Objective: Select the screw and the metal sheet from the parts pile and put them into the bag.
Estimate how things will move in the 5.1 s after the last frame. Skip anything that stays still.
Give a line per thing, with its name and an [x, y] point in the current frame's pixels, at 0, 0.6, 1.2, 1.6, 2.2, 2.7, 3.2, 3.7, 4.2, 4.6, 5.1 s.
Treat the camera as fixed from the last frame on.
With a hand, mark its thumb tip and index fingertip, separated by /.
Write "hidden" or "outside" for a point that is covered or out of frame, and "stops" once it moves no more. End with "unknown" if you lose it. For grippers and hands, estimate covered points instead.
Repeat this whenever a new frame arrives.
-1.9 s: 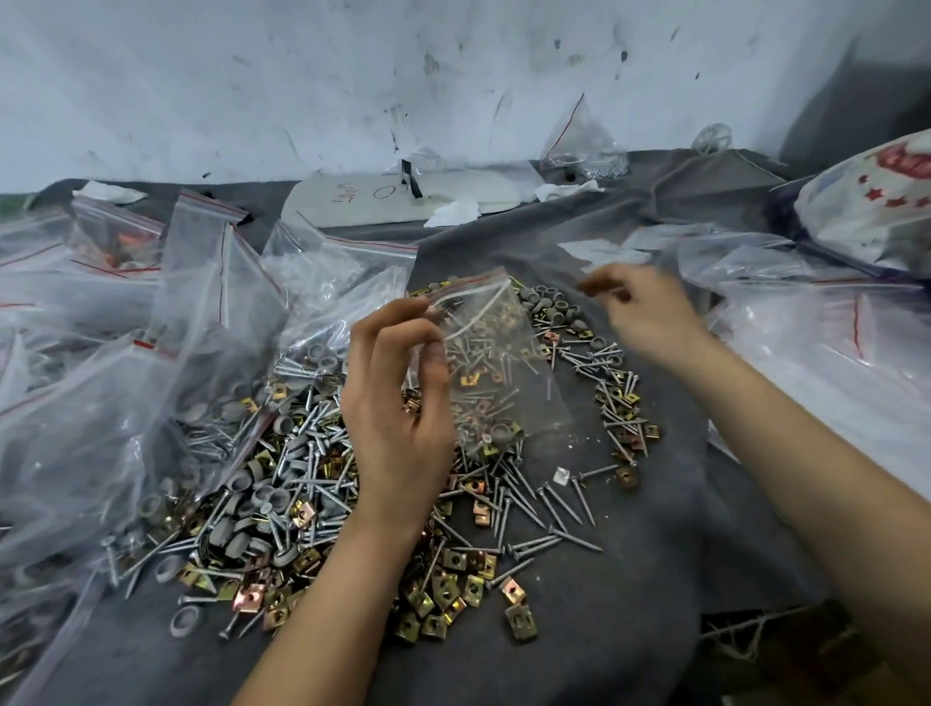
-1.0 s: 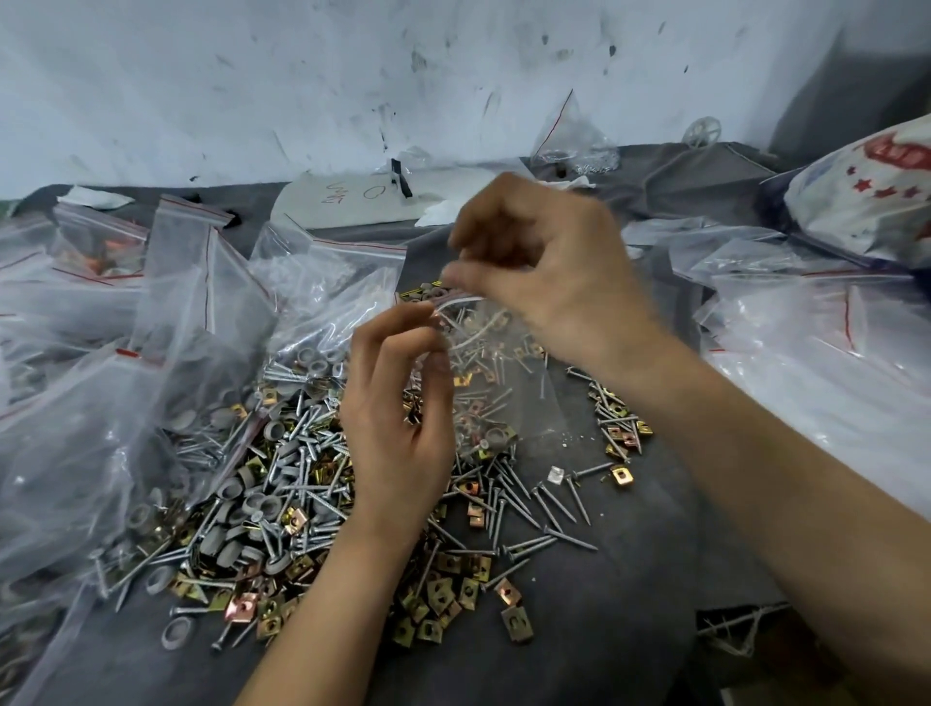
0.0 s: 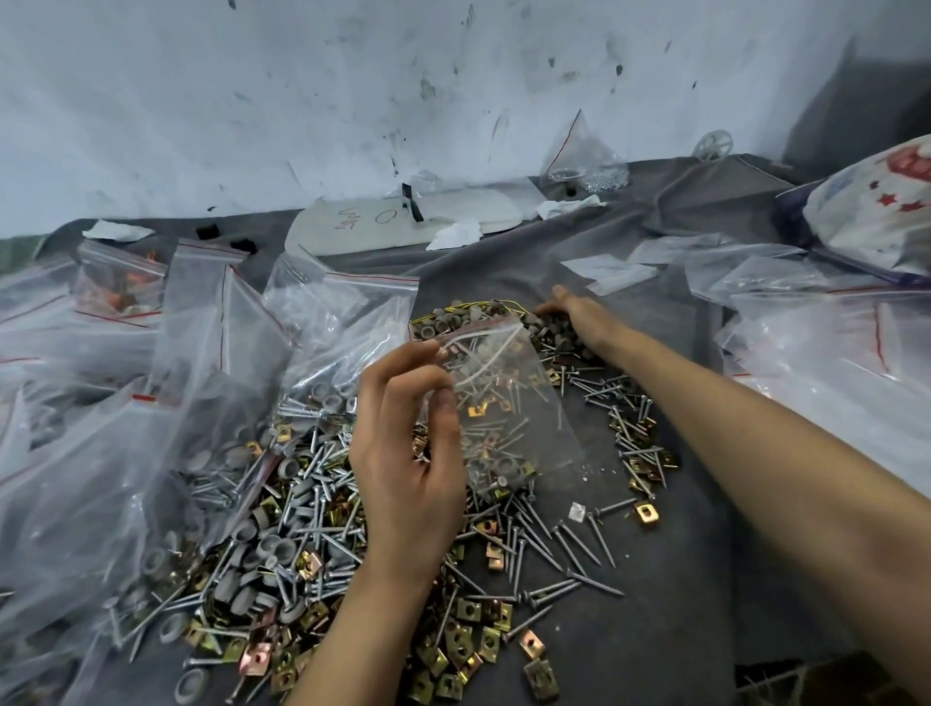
clear zip bag with screws and caps: [506, 405] [506, 413] [503, 407] [512, 419] [509, 414] [510, 419] [509, 417] [512, 422] [512, 421] [514, 427] [513, 433]
gray plastic cap: hidden [576, 389] [566, 333] hidden hidden hidden hidden hidden hidden hidden hidden
left hand: [441, 384]/[452, 373] [445, 387]/[456, 377] [444, 384]/[454, 373] [456, 391]/[465, 381] [454, 389]/[463, 378] [454, 390]/[463, 382] [458, 388]/[466, 380] [457, 391]/[467, 383] [460, 391]/[467, 382] [450, 390]/[459, 376] [446, 381]/[423, 354]
right hand: [556, 285]/[528, 314] [591, 392]/[581, 382] [562, 332]/[560, 314] [534, 290]/[517, 259] [545, 357]/[544, 347] [552, 307]/[549, 296] [534, 319]/[542, 302] [559, 335]/[546, 324] [544, 330]/[546, 316] [474, 362]/[484, 353] [532, 367]/[522, 315]

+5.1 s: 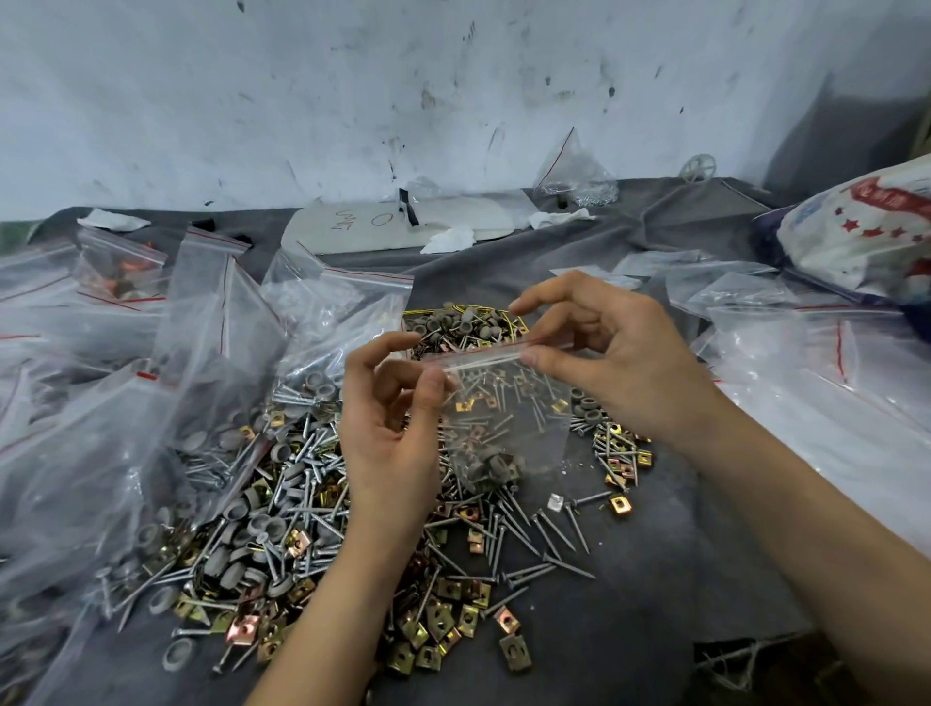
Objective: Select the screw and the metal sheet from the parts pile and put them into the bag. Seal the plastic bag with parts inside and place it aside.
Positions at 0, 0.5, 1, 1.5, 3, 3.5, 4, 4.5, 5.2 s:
clear zip bag with screws and caps: [498, 419] [505, 433] [507, 434] [506, 433] [500, 434] [492, 413] [451, 376] [376, 367] [250, 288]
filled clear zip bag: [343, 326] [343, 326] [343, 326] [343, 326] [343, 326] [343, 326] [343, 326] [313, 305] [285, 286]
left hand: [437, 370]/[418, 342] [471, 380]/[448, 327] [474, 381]/[479, 383] [464, 378]/[471, 382] [481, 387]/[485, 401] [428, 349]/[469, 331] [437, 353]/[482, 366] [385, 333]/[381, 341] [202, 245]/[206, 223]
right hand: [517, 360]/[510, 310] [475, 391]/[476, 384] [482, 395]/[483, 390] [495, 398]/[504, 392] [514, 370]/[477, 383] [514, 403]/[491, 395] [546, 394]/[525, 396] [557, 396]/[533, 411] [554, 401]/[531, 424]

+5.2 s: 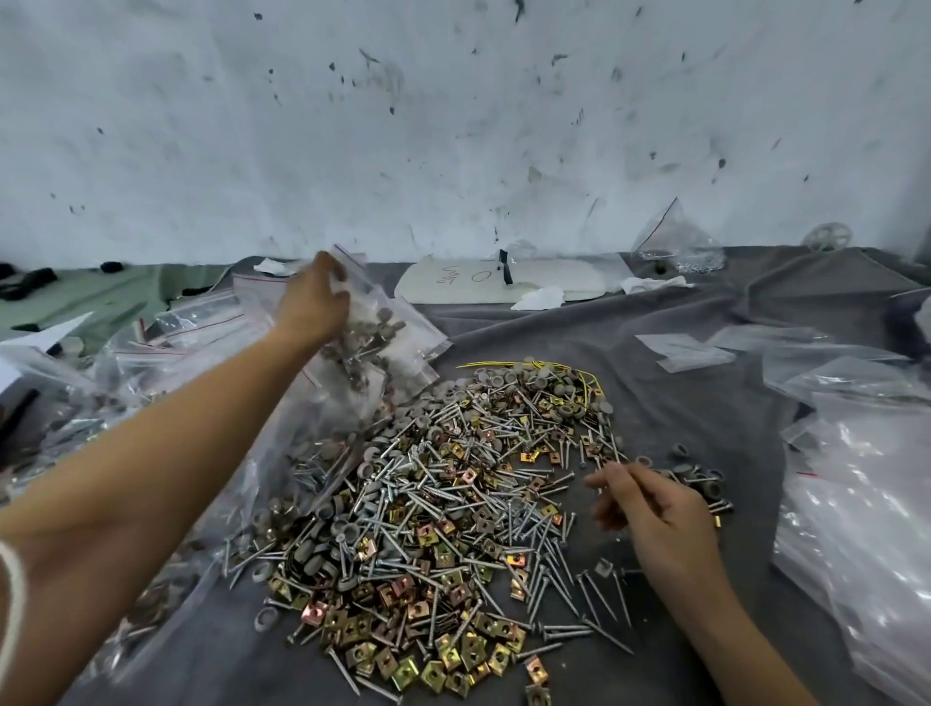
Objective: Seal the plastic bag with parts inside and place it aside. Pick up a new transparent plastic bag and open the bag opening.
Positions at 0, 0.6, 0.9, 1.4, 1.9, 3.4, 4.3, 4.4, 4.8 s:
clear zip bag with screws and caps: [364, 332] [392, 342] stops
clear zip bag with red stripe: [688, 352] [688, 352] [688, 352] [671, 333] [571, 350] [543, 380] [533, 372] [534, 373] [539, 386]
filled clear zip bag: [390, 332] [425, 332] stops
left hand: [335, 296]/[341, 279] [538, 387]/[519, 340] [552, 453]/[541, 412] [546, 432]/[542, 396] [592, 391]/[587, 344] [541, 375]/[545, 377] [550, 347]/[531, 371] [549, 349]/[532, 370] [536, 378]/[560, 372]
right hand: [608, 465]/[583, 483] [681, 400]/[686, 397] [661, 389]/[663, 373] [702, 319]/[687, 308] [595, 338]/[587, 306] [551, 342]/[551, 323] [553, 364]/[531, 357] [557, 365]/[533, 358] [556, 363]/[546, 377]

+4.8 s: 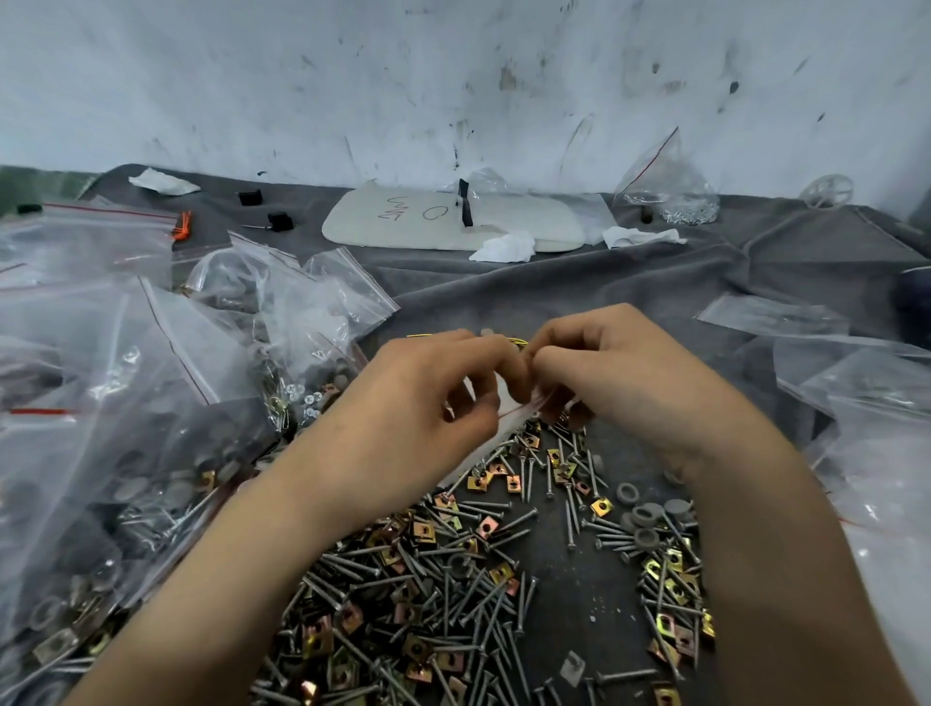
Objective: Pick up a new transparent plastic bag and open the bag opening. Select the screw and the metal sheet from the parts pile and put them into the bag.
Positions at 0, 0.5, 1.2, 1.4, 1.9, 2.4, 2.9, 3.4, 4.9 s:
clear zip bag with red stripe: [498, 415] [524, 429] [495, 443] [511, 442] [497, 427] [502, 377] [500, 378] [531, 415] [507, 400]
left hand: [495, 399]/[533, 396] [522, 447]/[578, 422] [545, 421]/[497, 458] [534, 378]/[502, 407] [479, 378]/[482, 396] [445, 334]/[469, 343] [453, 335]/[466, 348] [483, 379]/[487, 395] [471, 356]/[470, 375]
right hand: [526, 374]/[509, 395] [550, 387]/[519, 401] [556, 358]/[555, 364] [580, 447]/[574, 441] [602, 254]/[629, 229] [572, 346]/[573, 344] [566, 451]/[560, 449] [542, 244]/[571, 226] [543, 298]/[544, 292]

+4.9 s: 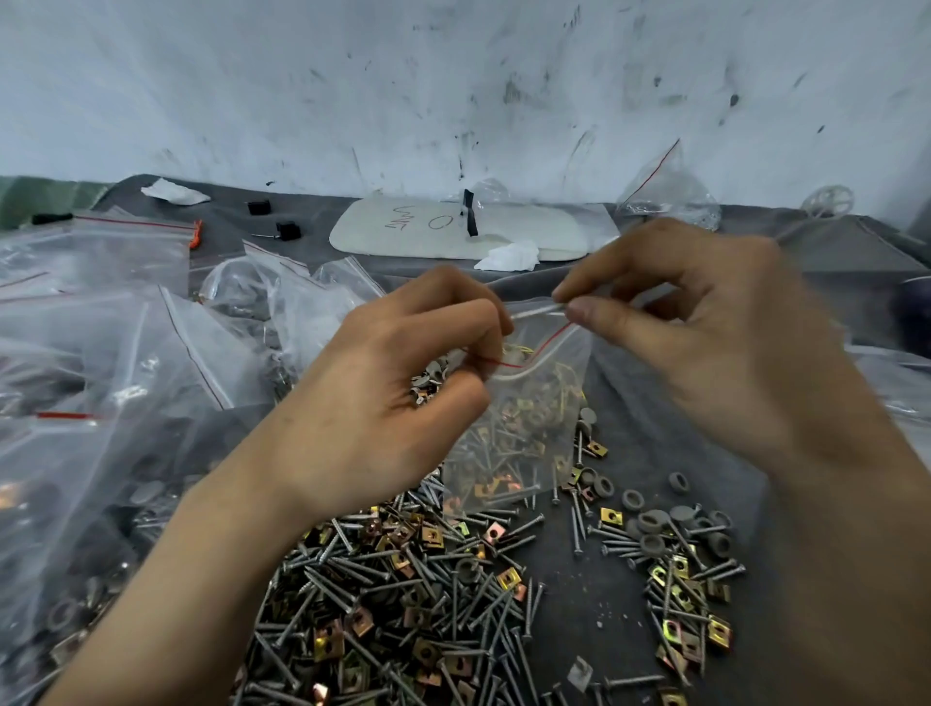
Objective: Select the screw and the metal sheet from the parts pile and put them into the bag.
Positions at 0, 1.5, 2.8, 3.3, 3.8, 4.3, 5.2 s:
clear zip bag with red stripe: [516, 408] [491, 394] [486, 386] [481, 383] [485, 391] [483, 391] [494, 396]
left hand: [483, 365]/[481, 383] [465, 347]/[468, 366] [455, 336]/[464, 351] [454, 331]/[465, 346] [458, 340]/[467, 360] [458, 336]/[468, 356] [472, 352]/[474, 373]
right hand: [552, 308]/[552, 303] [550, 288]/[524, 279] [522, 457]/[525, 456] [487, 468]/[496, 455] [591, 292]/[595, 286] [587, 288]/[572, 288] [607, 233]/[615, 232]

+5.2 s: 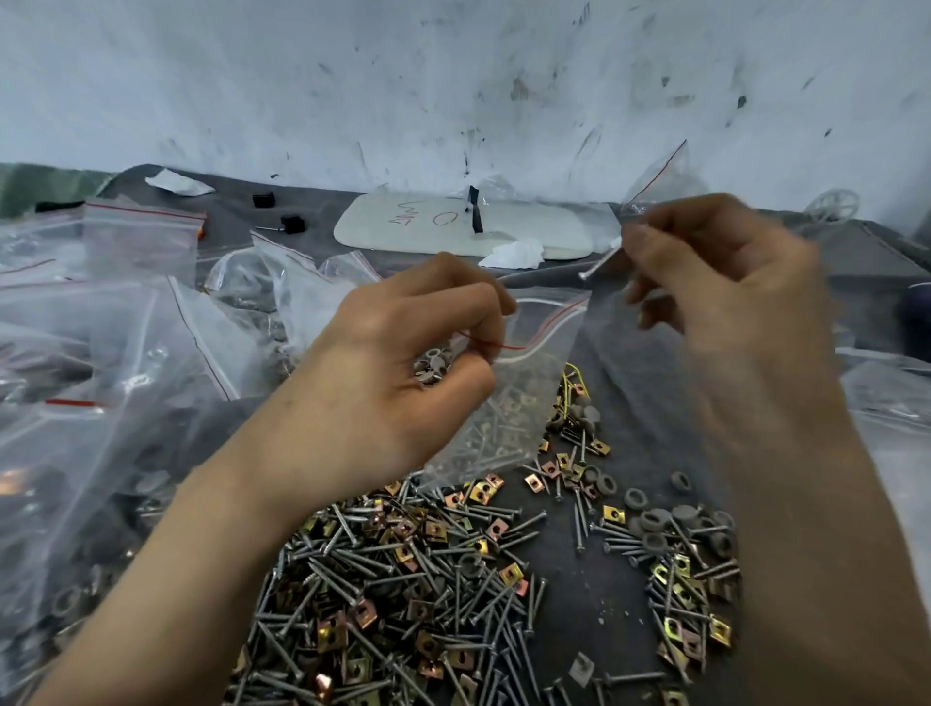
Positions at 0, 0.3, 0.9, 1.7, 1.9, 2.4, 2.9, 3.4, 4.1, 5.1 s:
right hand: [619, 229]/[628, 229] [613, 229]/[606, 233] [587, 409]/[581, 399] [588, 255]/[581, 251] [554, 370]/[539, 367] [536, 384]/[540, 377] [525, 294]/[543, 264] [516, 415]/[511, 410] [527, 286]/[532, 268] [583, 474]/[570, 462]

